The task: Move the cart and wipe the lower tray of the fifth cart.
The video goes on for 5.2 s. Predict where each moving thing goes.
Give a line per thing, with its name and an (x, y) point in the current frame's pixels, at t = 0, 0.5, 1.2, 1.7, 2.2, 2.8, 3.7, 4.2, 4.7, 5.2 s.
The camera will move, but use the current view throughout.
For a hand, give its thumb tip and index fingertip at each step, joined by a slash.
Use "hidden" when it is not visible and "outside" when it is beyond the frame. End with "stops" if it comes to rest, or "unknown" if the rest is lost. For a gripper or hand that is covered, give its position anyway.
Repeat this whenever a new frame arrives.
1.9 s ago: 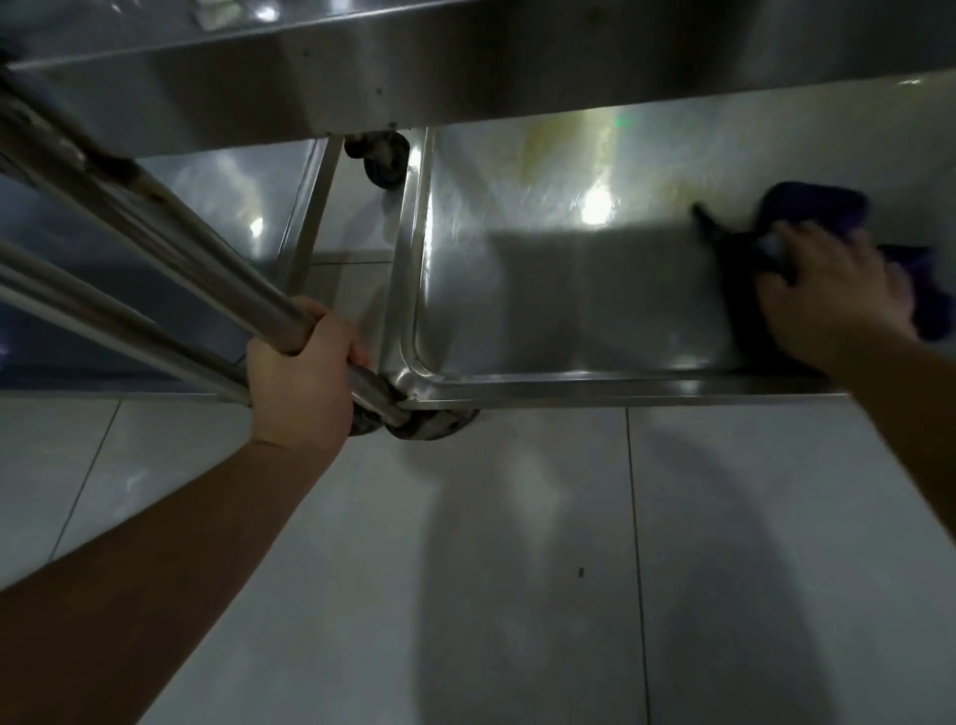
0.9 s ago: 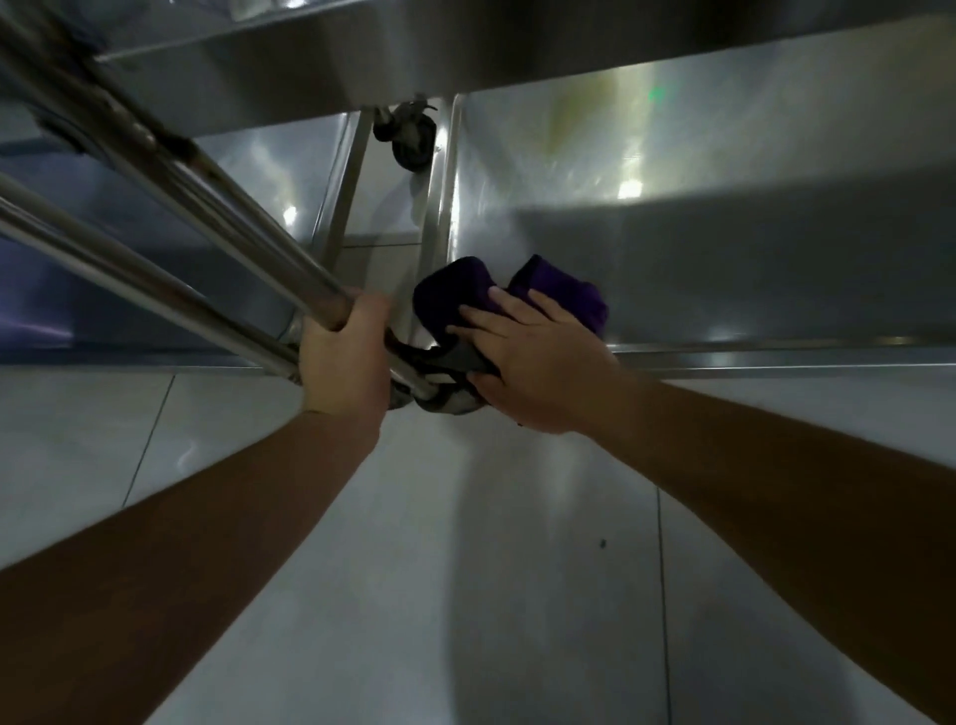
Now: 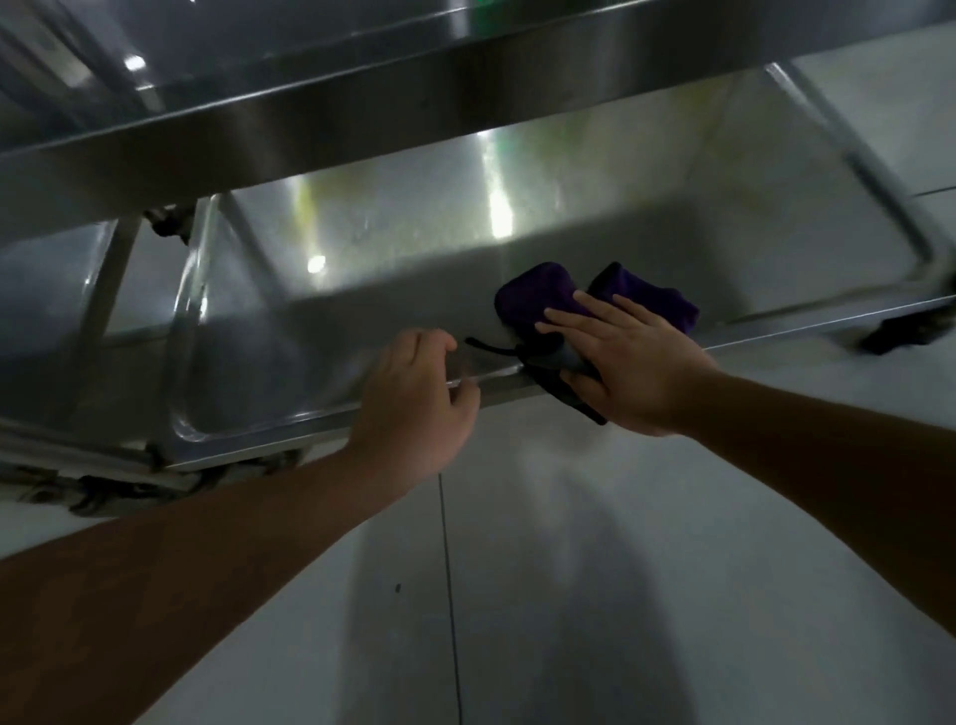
purple and dark grey cleaning cloth: (586, 323) (834, 273) (884, 215) (817, 215) (574, 231) (526, 256) (346, 294) (571, 313) (632, 312) (890, 258)
left hand: (459, 383)/(448, 356) (549, 346)/(508, 305) (542, 358)/(502, 314) (539, 359)/(501, 316) (553, 351)/(511, 299) (346, 384)/(310, 338) (337, 395)/(302, 345) (337, 389)/(305, 339) (465, 375)/(442, 316) (547, 392)/(519, 329)
right hand: (562, 368)/(543, 320) (800, 298)/(786, 252) (833, 216)/(852, 177) (770, 222)/(773, 180) (527, 252)/(536, 207) (471, 262)/(513, 231) (317, 326)/(309, 286) (526, 345)/(539, 294) (598, 356)/(591, 303) (825, 274)/(859, 233)

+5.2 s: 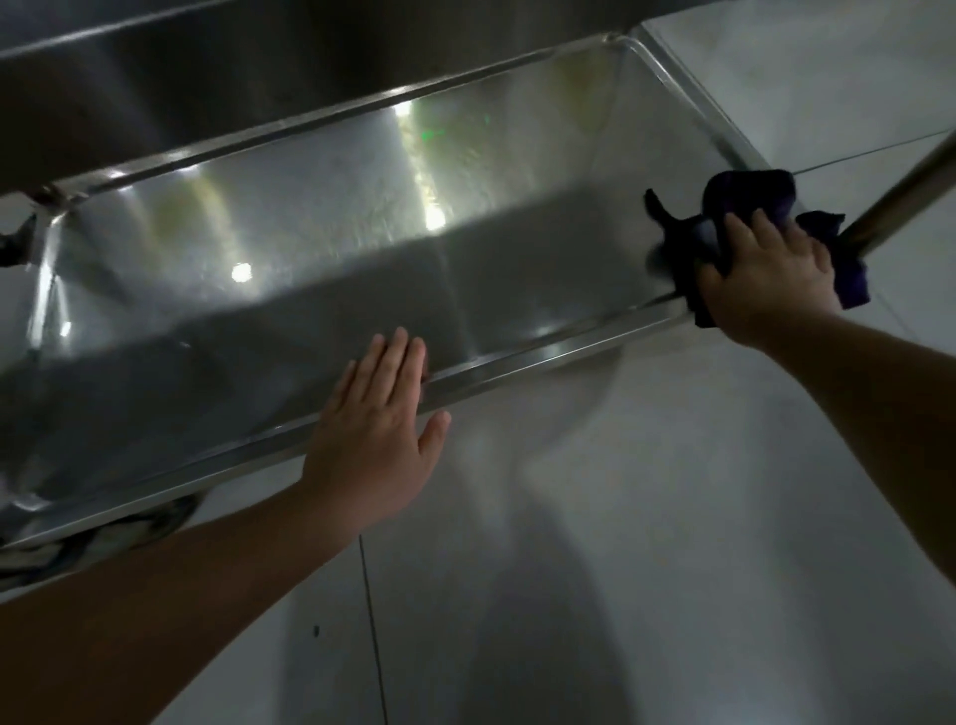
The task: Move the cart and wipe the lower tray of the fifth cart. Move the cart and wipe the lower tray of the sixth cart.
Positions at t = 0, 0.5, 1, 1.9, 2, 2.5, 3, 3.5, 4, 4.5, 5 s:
purple and dark grey cleaning cloth: (759, 242) (539, 348) outside hidden hidden hidden hidden hidden hidden hidden hidden
left hand: (441, 409)/(410, 343) (436, 414)/(406, 335) outside/(308, 692) unknown
right hand: (703, 261)/(733, 218) (506, 396)/(498, 346) outside unknown

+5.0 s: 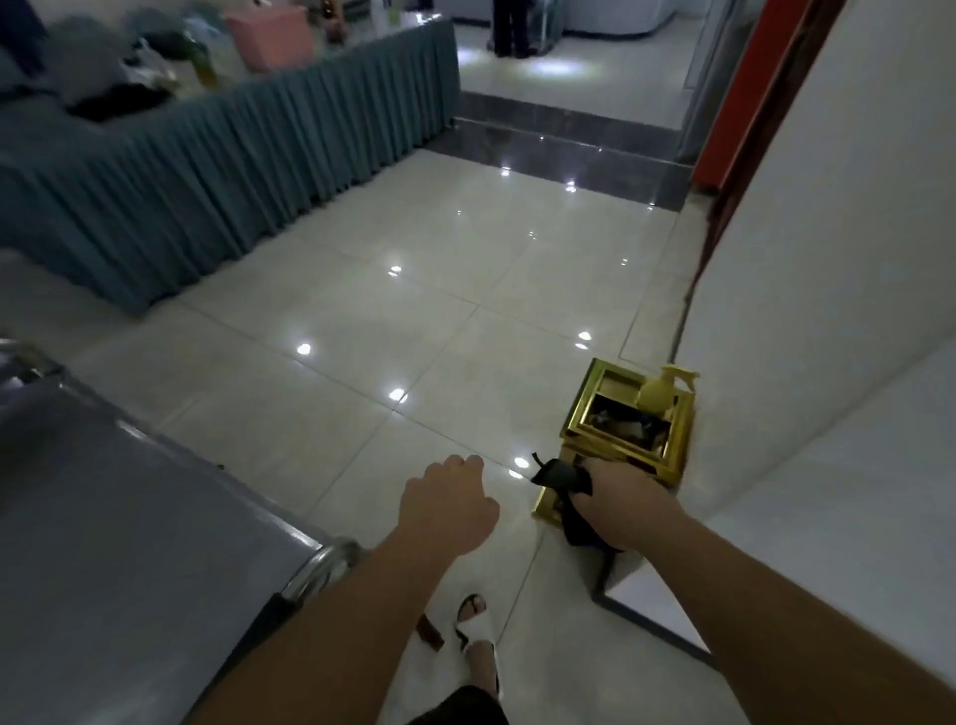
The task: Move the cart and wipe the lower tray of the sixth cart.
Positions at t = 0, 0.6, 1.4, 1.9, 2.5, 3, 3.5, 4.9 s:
purple and dark grey cleaning cloth: (574, 493) (504, 314) (298, 307) (226, 351) (306, 390) (357, 476) (355, 546) (333, 598)
left hand: (488, 494)/(475, 467) (422, 341)/(408, 334) (263, 361)/(246, 371) (235, 397)/(225, 417) (356, 418)/(353, 446) (394, 490)/(393, 513) (381, 554)/(377, 573) (397, 612)/(401, 605)
right hand: (574, 488)/(579, 493) (505, 309)/(518, 319) (291, 306)/(306, 305) (218, 352)/(227, 348) (302, 393)/(307, 389) (355, 482)/(353, 478) (352, 551)/(349, 553) (351, 593)/(335, 618)

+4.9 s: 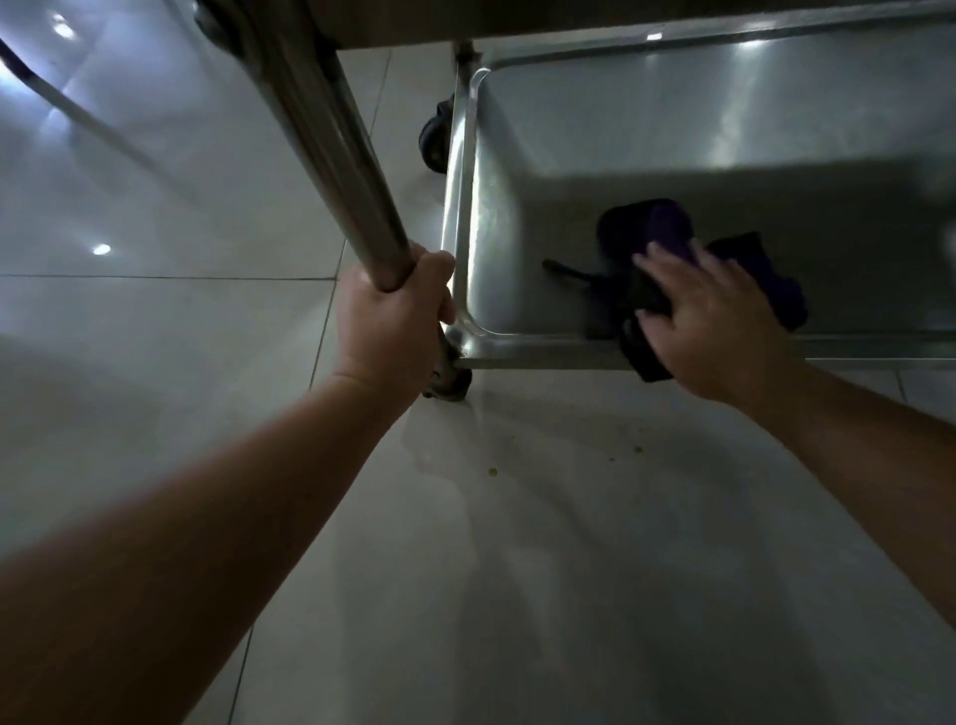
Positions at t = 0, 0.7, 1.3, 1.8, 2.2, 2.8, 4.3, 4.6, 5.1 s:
purple and dark grey cleaning cloth: (681, 281) (641, 196) (522, 294) (499, 159) (500, 286) (765, 291) outside outside outside
left hand: (445, 261)/(444, 286) (439, 277)/(430, 299) (438, 281)/(433, 297) (441, 288)/(431, 308) (440, 290)/(436, 310) (420, 278)/(430, 294) (882, 401)/(912, 285) (895, 407)/(919, 293) (863, 411)/(895, 303)
right hand: (644, 313)/(640, 262) (606, 219)/(597, 182) (508, 329)/(467, 302) (456, 182)/(447, 150) (453, 332)/(421, 286) (703, 341)/(692, 287) outside outside outside

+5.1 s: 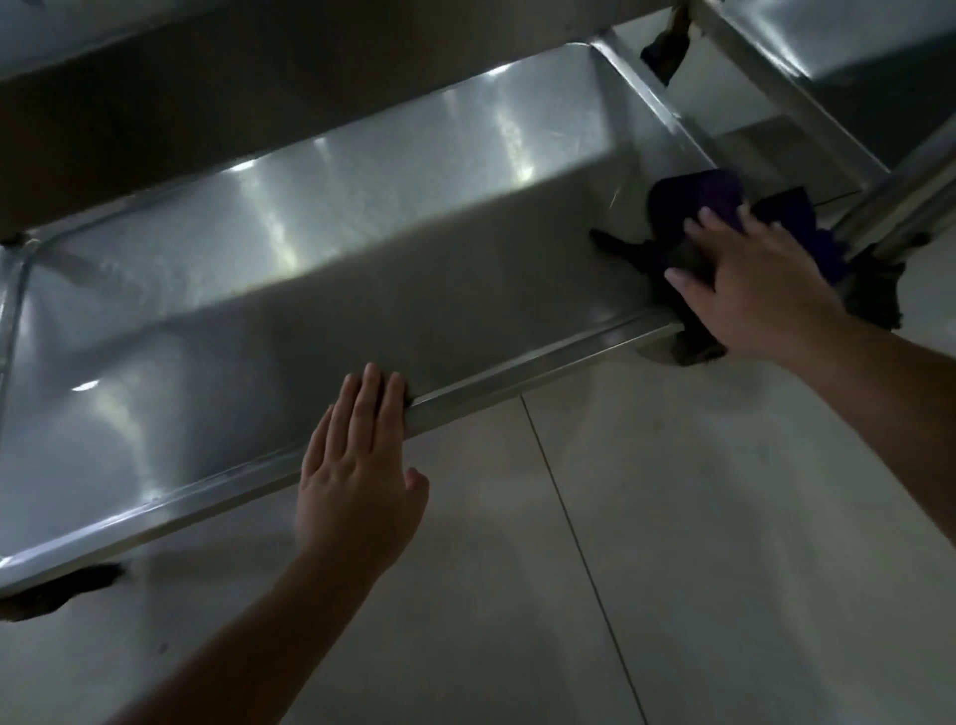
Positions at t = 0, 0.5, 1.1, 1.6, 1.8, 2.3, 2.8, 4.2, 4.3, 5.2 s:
purple and dark grey cleaning cloth: (732, 242) (664, 245) (617, 277) (617, 236) (698, 259) (461, 222) (682, 238) (367, 330) (412, 283) (454, 357)
left hand: (414, 473)/(382, 377) (420, 474)/(385, 379) (438, 451)/(389, 378) (435, 434)/(394, 371) (432, 435)/(394, 375) (435, 437)/(392, 365) (247, 475)/(208, 399) (221, 524)/(143, 439) (216, 527)/(139, 441) (215, 533)/(144, 438)
right hand: (663, 274)/(682, 228) (624, 282)/(623, 222) (621, 329)/(571, 279) (584, 279)/(567, 228) (668, 300)/(646, 241) (412, 252)/(416, 206) (617, 254)/(650, 212) (375, 375)/(338, 327) (374, 313)/(377, 258) (452, 425)/(413, 349)

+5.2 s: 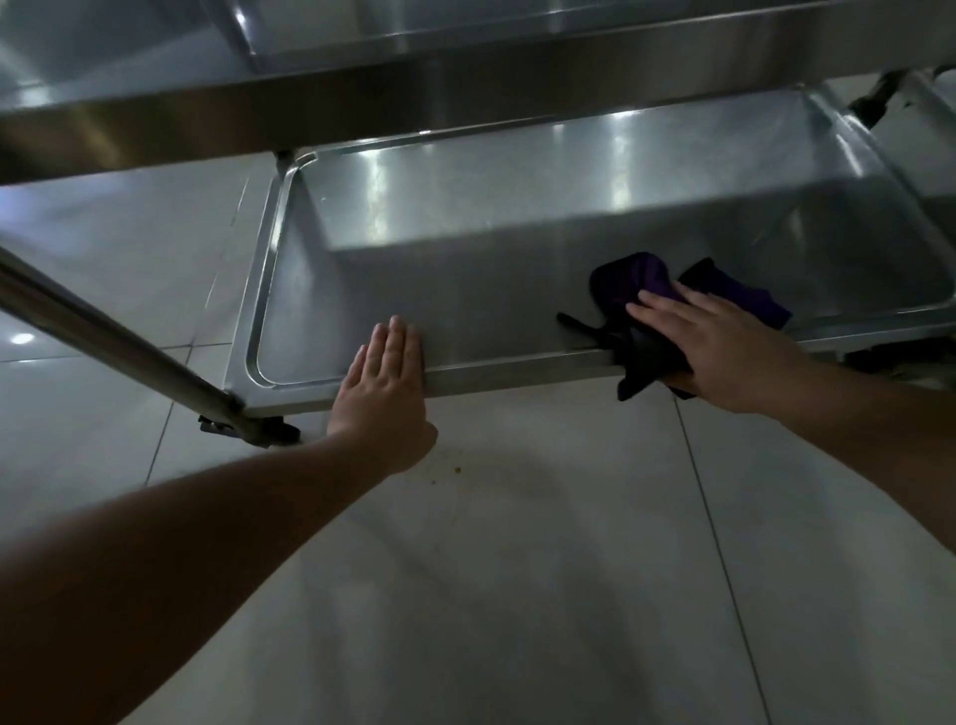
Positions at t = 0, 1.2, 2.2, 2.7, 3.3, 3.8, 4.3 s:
purple and dark grey cleaning cloth: (672, 317) outside hidden hidden hidden hidden hidden
left hand: (426, 414)/(404, 321) outside/(546, 588) unknown
right hand: (651, 375)/(632, 304) outside unknown

